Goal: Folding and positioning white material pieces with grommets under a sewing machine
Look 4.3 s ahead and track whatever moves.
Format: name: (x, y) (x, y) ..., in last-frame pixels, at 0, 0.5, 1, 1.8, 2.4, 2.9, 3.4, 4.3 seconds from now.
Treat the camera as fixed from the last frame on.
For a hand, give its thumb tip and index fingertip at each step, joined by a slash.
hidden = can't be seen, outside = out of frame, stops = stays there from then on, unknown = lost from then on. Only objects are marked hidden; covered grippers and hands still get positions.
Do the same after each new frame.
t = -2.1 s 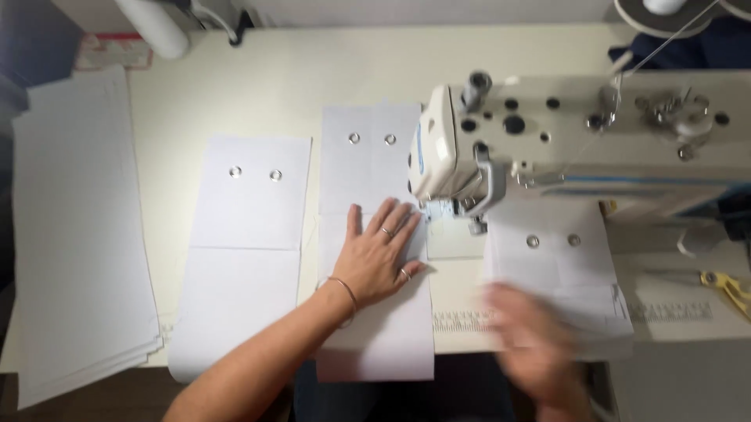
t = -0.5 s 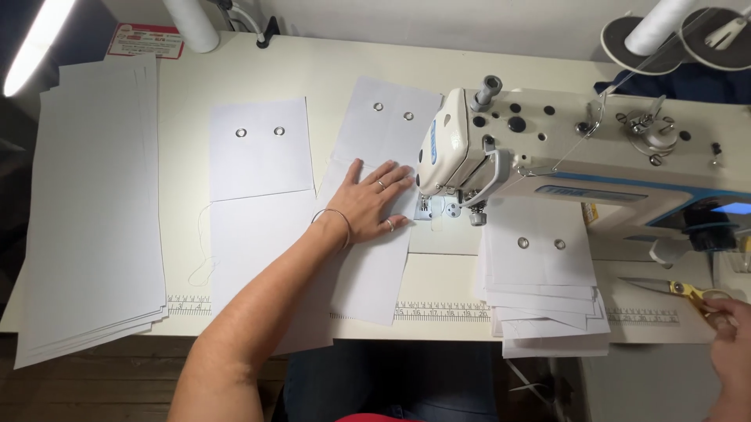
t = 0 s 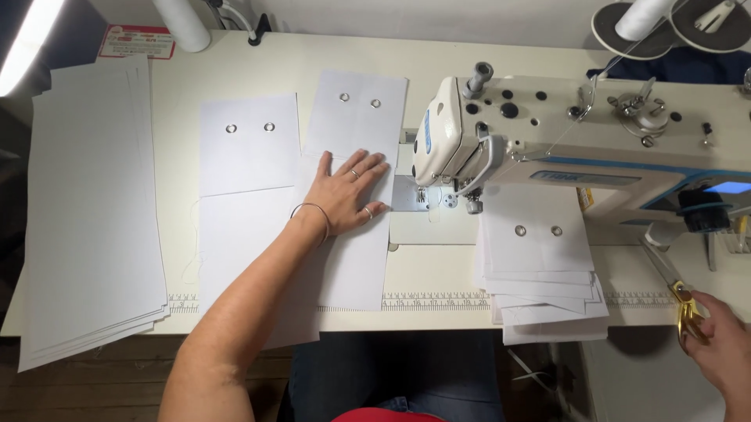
gold-handled scissors: (679, 293) (526, 277) (298, 253) (273, 226) (305, 222) (291, 250) (235, 258) (213, 249)
white sewn panel with grommets: (246, 209) (246, 209) (246, 209) (169, 217) (229, 222) (255, 217) stops
white sewn panel with grommets: (352, 193) (347, 190) (331, 199) stops
left hand: (384, 204)/(386, 164) (377, 181)/(371, 148) (281, 181)/(277, 182) (245, 164)/(245, 172) (292, 145)/(294, 153) (180, 185)/(179, 193) (183, 203)/(187, 212) (195, 205)/(190, 195)

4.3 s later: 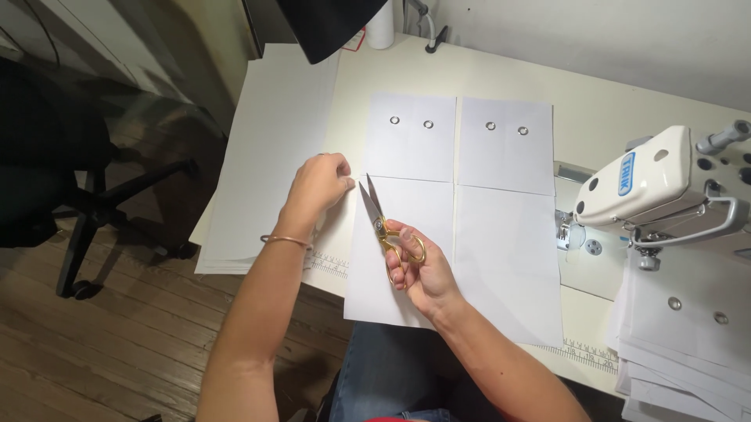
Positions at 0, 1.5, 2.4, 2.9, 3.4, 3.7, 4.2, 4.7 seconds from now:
gold-handled scissors: (381, 227) (440, 268) outside outside outside hidden hidden hidden
white sewn panel with grommets: (407, 205) (380, 195) (380, 184) (380, 184) (371, 186) (391, 192) (383, 188) (383, 188)
white sewn panel with grommets: (507, 217) (507, 217) (506, 224) (484, 228) stops
left hand: (350, 182)/(348, 172) (375, 231)/(371, 203) (498, 251)/(493, 232) (502, 267)/(491, 227) (347, 194)/(329, 168) (373, 208)/(358, 179) (304, 201)/(293, 191) (268, 169)/(282, 158)
right hand: (404, 227)/(388, 224) (447, 317)/(442, 279) outside outside outside (616, 334)/(615, 319) (477, 331)/(469, 317) (490, 329)/(482, 314)

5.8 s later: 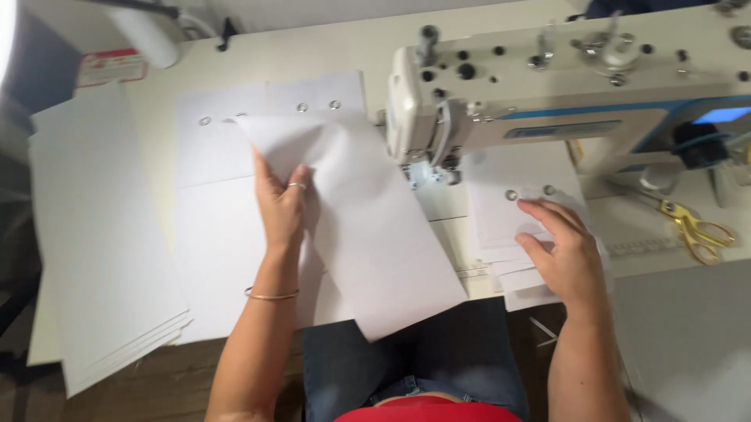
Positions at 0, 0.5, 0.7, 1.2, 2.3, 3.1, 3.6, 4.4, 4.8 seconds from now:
long plain white sheet: (358, 217) (338, 212) (334, 213) (324, 204) (327, 205) (327, 206) (329, 208) (332, 202) (339, 197)
small white piece with grommets: (526, 193) (523, 193) (522, 195) (374, 273) (358, 277) (363, 274) (364, 273) (364, 274) (368, 268)
left hand: (309, 165)/(258, 129) (289, 175)/(251, 141) (284, 171)/(245, 137) (337, 267)/(326, 234) (315, 275)/(295, 248) (358, 214)/(354, 212) (351, 210)/(355, 216) (362, 208)/(364, 214) (372, 206)/(370, 197)
right hand: (518, 237)/(521, 205) (500, 237)/(505, 208) (510, 215)/(506, 213) (373, 342)/(366, 338) (446, 298)/(414, 285) (426, 306)/(413, 305) (422, 306)/(414, 304) (423, 300)/(417, 302) (432, 290)/(426, 292)

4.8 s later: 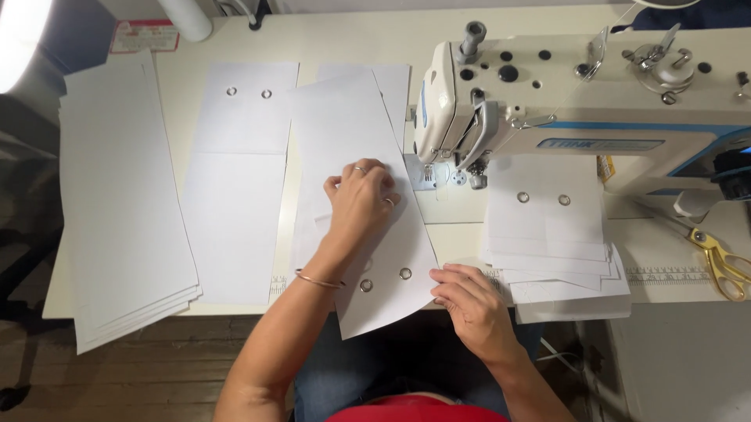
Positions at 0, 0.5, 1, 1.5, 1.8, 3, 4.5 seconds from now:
long plain white sheet: (358, 188) (371, 191) (374, 183) (379, 172) (380, 173) (379, 170) (378, 150)
small white piece with grommets: (378, 261) (388, 261) (381, 239) (381, 233) (382, 232) (381, 232) (381, 212)
left hand: (389, 200)/(388, 191) (291, 265)/(310, 237) (419, 233)/(416, 196) (424, 230)/(421, 185) (422, 228)/(421, 184) (420, 224)/(421, 184) (422, 207)/(419, 173)
right hand: (441, 291)/(435, 293) (441, 295)/(440, 295) (431, 281)/(433, 279) (430, 276)/(430, 277) (428, 278)/(427, 275) (676, 240)/(698, 212) (444, 263)/(423, 263)

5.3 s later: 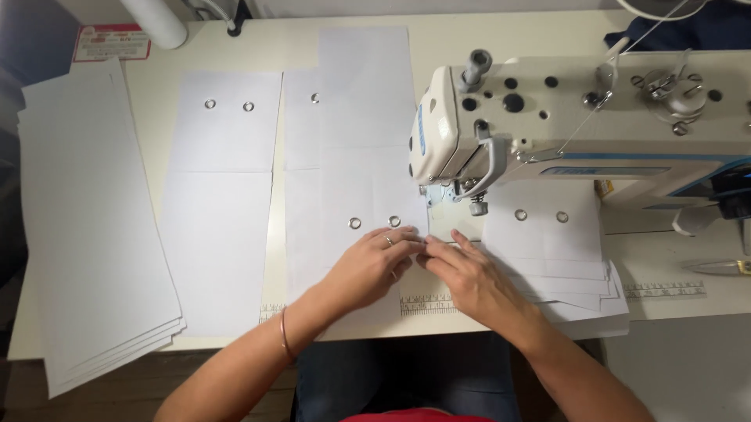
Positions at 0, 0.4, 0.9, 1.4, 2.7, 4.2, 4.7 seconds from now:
long plain white sheet: (370, 143) (368, 133) (370, 118) (366, 101) (359, 93) stops
small white piece with grommets: (373, 199) (374, 189) (373, 170) (370, 154) (365, 141) stops
left hand: (414, 261)/(422, 252) (398, 247)/(415, 244) (395, 229)/(414, 228) (391, 211)/(411, 208) (378, 198)/(408, 188) stops
right hand: (450, 262)/(425, 266) (453, 265)/(420, 243) (442, 258)/(423, 229) (512, 234)/(526, 206) (668, 262)/(705, 238) (489, 192)/(494, 212) (470, 246)/(481, 253)

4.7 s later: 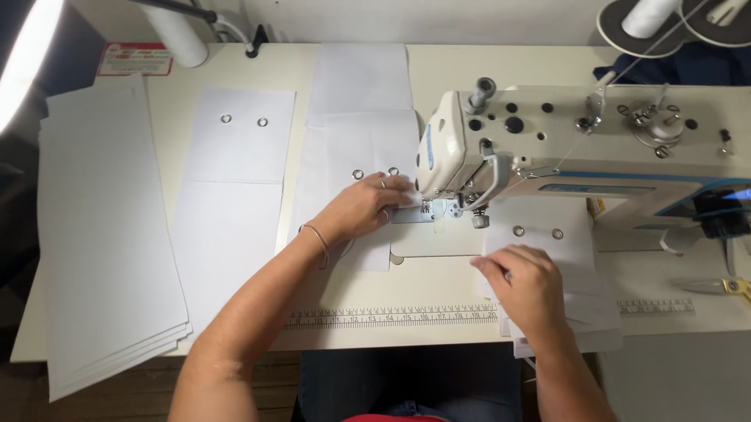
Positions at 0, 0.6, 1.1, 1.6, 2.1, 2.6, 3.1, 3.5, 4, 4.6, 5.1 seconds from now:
gold-handled scissors: (728, 287) (728, 287) (728, 287) (728, 287) (679, 291) (683, 291) (689, 301) (505, 360) (366, 263) (373, 287) (428, 332)
white sewn panel with grommets: (311, 182) (339, 231) (331, 238) (279, 241) (287, 294) (284, 285) (295, 287) (287, 286) (286, 289) (283, 288) (264, 308)
long plain white sheet: (368, 117) (367, 120) (365, 124) (318, 149) (298, 162) stops
small white piece with grommets: (373, 159) (372, 164) (373, 161) (384, 179) (375, 169) stops
left hand: (386, 208)/(411, 203) (312, 112)/(305, 101) (307, 125)/(305, 121) (209, 186)/(191, 193) (309, 225)/(323, 203) (320, 225)/(319, 221) (324, 214)/(339, 208) (321, 217)/(334, 214) (321, 228)/(321, 192) (317, 214)/(320, 183) (203, 318)/(228, 298)
right hand: (475, 259)/(485, 266) (407, 319)/(406, 297) (361, 251)/(376, 202) (564, 280)/(567, 267) (690, 288)/(691, 273) (703, 303)/(707, 284) (679, 343)/(696, 302) (523, 369)/(504, 355) (399, 258)/(380, 251) (384, 309)/(375, 273) (462, 356)/(434, 320)

